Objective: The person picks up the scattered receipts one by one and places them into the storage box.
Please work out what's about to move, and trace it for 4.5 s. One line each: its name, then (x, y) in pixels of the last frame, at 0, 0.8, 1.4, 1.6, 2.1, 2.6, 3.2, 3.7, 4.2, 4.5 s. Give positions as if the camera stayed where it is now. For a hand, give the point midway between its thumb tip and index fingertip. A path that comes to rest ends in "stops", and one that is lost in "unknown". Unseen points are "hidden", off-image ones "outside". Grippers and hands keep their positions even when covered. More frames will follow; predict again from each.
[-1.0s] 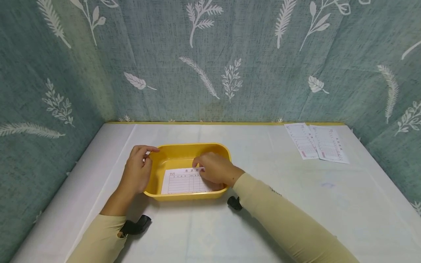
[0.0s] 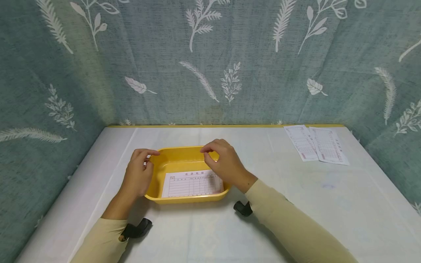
right hand: (198, 154) (235, 153) (262, 145) (270, 142) (294, 137) (315, 142) (331, 147) (329, 151) stops

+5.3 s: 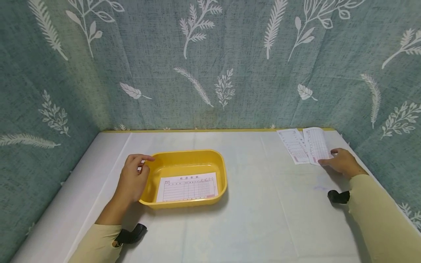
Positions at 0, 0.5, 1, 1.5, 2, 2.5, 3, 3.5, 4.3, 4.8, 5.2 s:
white printed paper receipt: (317, 145) (316, 147) (314, 146) (313, 142) (299, 140) (284, 142) (272, 146) (260, 148) (233, 156) (213, 159) (203, 161)
right hand: (322, 158) (323, 158) (324, 158) (322, 156) (308, 154) (294, 154) (284, 154) (273, 156) (249, 162) (234, 164) (224, 165)

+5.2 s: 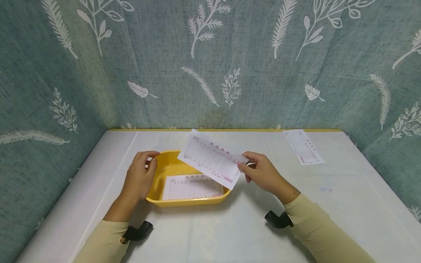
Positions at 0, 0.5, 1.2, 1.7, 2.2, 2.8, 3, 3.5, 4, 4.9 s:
white printed paper receipt: (212, 159) (205, 165) (196, 169) (195, 169) (193, 171) (195, 174) stops
right hand: (230, 164) (221, 163) (212, 166) (211, 166) (211, 164) (211, 163) (210, 162) (211, 163) (212, 167) (210, 169)

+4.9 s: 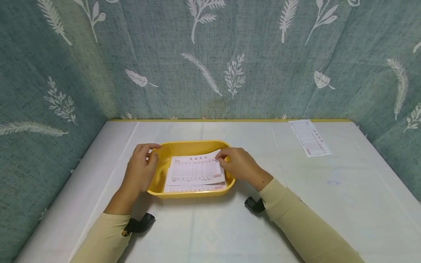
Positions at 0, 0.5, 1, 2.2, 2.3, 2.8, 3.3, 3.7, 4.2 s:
right hand: (212, 161) (213, 160) (214, 159) (216, 151) (219, 151) (236, 153) (247, 151) (257, 147) (266, 144)

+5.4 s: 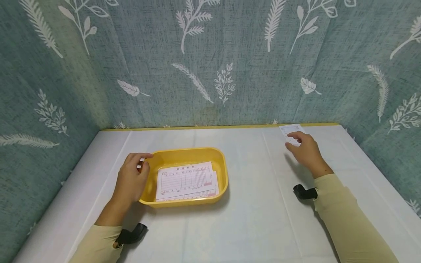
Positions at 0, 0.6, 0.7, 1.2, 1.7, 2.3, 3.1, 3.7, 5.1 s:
white printed paper receipt: (293, 134) (293, 134) (293, 134) (293, 134) (293, 134) (298, 141) (297, 138) (292, 134) (283, 132)
right hand: (281, 139) (295, 138) (296, 139) (303, 144) (307, 146) (308, 147) (306, 147) (301, 141) (295, 139)

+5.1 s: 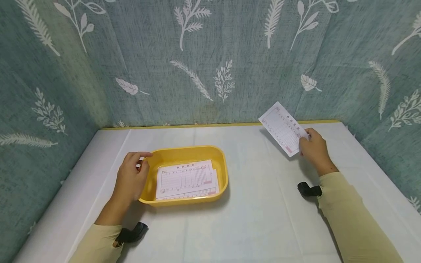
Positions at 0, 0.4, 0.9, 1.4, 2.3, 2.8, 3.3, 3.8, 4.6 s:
white printed paper receipt: (284, 129) (282, 130) (277, 130) (270, 131) (255, 136) (248, 140) (243, 143) (238, 147) (231, 152)
right hand: (295, 136) (293, 135) (289, 134) (284, 134) (270, 135) (265, 138) (260, 142) (254, 146) (247, 149)

